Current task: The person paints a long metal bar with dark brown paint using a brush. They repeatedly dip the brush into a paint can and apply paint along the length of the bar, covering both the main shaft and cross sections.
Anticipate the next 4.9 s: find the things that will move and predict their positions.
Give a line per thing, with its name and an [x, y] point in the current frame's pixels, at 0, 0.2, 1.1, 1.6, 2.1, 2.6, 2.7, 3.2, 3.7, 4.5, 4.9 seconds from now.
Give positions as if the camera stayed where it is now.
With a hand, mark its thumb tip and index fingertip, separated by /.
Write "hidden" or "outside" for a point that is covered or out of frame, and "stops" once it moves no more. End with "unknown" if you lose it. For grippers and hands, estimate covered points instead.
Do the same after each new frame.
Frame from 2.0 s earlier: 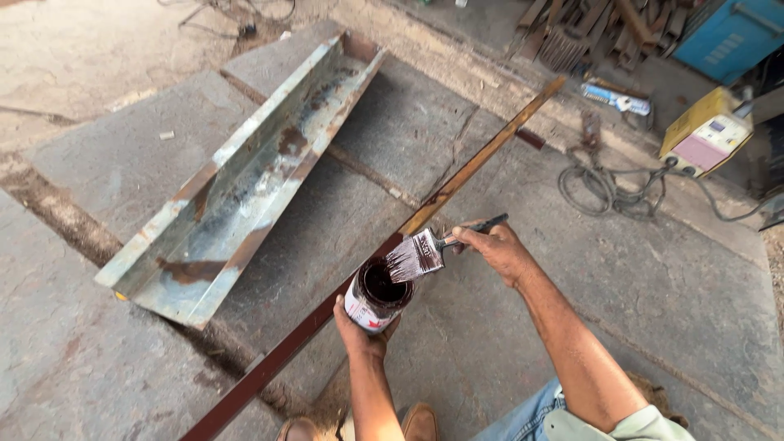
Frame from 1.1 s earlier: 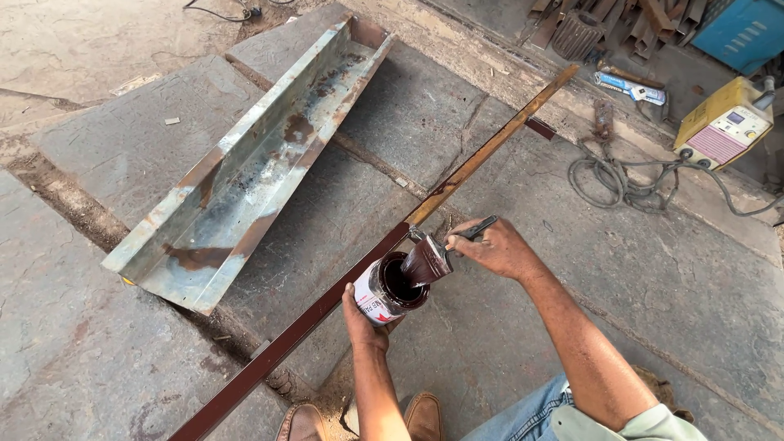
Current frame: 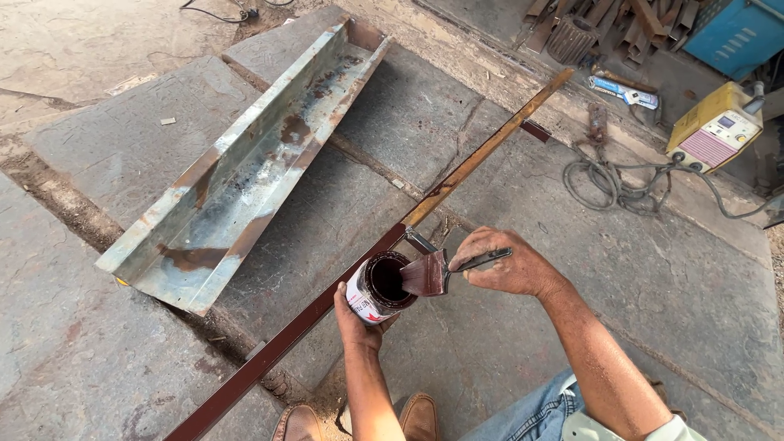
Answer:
small can of dark brown paint: [381, 288] [380, 287] [338, 308] [331, 307] [332, 308] [329, 307] [329, 307] [330, 307] [338, 307] [319, 308] [318, 309]
black-handled paintbrush: [446, 269] [455, 264] [454, 219] [433, 230] [434, 227] [441, 241] [443, 244] [461, 258] [440, 239] [418, 248] [402, 250]
left hand: [340, 284]/[367, 279] [337, 285]/[366, 278] [299, 309]/[324, 291] [290, 310]/[316, 292] [292, 309]/[318, 292] [290, 310]/[317, 292] [291, 310]/[318, 291] [295, 310]/[323, 290] [300, 308]/[327, 289] [285, 312]/[311, 290] [283, 312]/[309, 292]
right hand: [469, 278]/[455, 266] [476, 269]/[465, 257] [456, 217]/[455, 210] [437, 237]/[436, 226] [438, 232]/[438, 224] [443, 245]/[443, 237] [446, 247]/[447, 239] [466, 261]/[466, 253] [445, 251]/[437, 236] [418, 287]/[423, 274] [423, 294]/[419, 281]

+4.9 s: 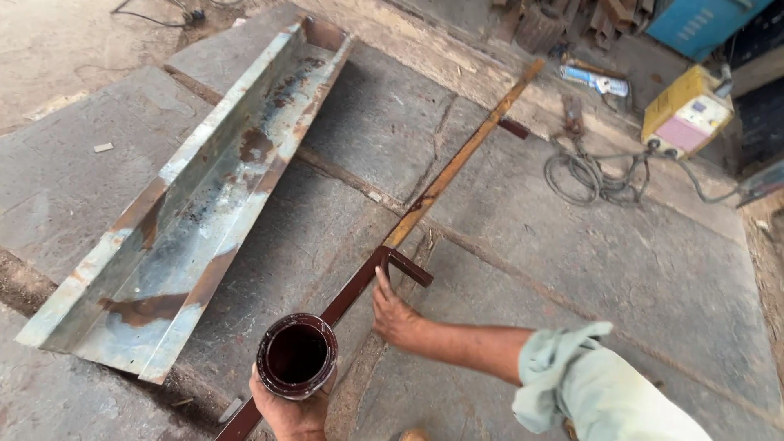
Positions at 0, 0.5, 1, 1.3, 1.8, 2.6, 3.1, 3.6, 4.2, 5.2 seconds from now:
small can of dark brown paint: [296, 356] [296, 357] [292, 358] [293, 359] [291, 369] [230, 400] [228, 398] [226, 393] [267, 361] [428, 245]
black-handled paintbrush: [385, 272] [429, 297] [424, 307] [425, 291] [412, 298] [390, 297] [374, 314] [321, 378] [383, 307] [576, 198]
left hand: [255, 367]/[284, 337] [258, 369]/[287, 336] [256, 369]/[283, 336] [254, 371]/[282, 338] [253, 370]/[290, 342] [221, 382]/[253, 362] [225, 384]/[252, 362] [208, 382]/[248, 356] [241, 362]/[280, 329] [398, 253]/[414, 231]
right hand: [412, 318]/[407, 305] [425, 342]/[427, 328] [429, 351]/[436, 334] [424, 323]/[429, 314] [418, 304]/[417, 292] [399, 312]/[393, 300] [387, 324]/[379, 311] [329, 401]/[321, 381] [376, 314]/[371, 306] [598, 207]/[589, 201]

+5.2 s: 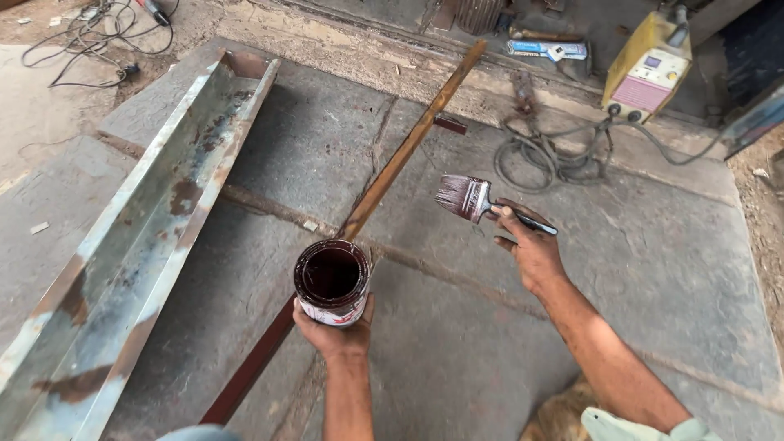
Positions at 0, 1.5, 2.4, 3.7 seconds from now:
small can of dark brown paint: [333, 283] [262, 268] [304, 308] [336, 275]
black-handled paintbrush: [485, 206] [343, 249] [327, 218] [351, 200]
left hand: [296, 300]/[320, 270] [246, 291]/[247, 258] [289, 332]/[286, 302] [301, 311]/[301, 274]
right hand: [506, 214]/[501, 206] [342, 254]/[342, 251] [325, 216]/[322, 212] [353, 194]/[353, 188]

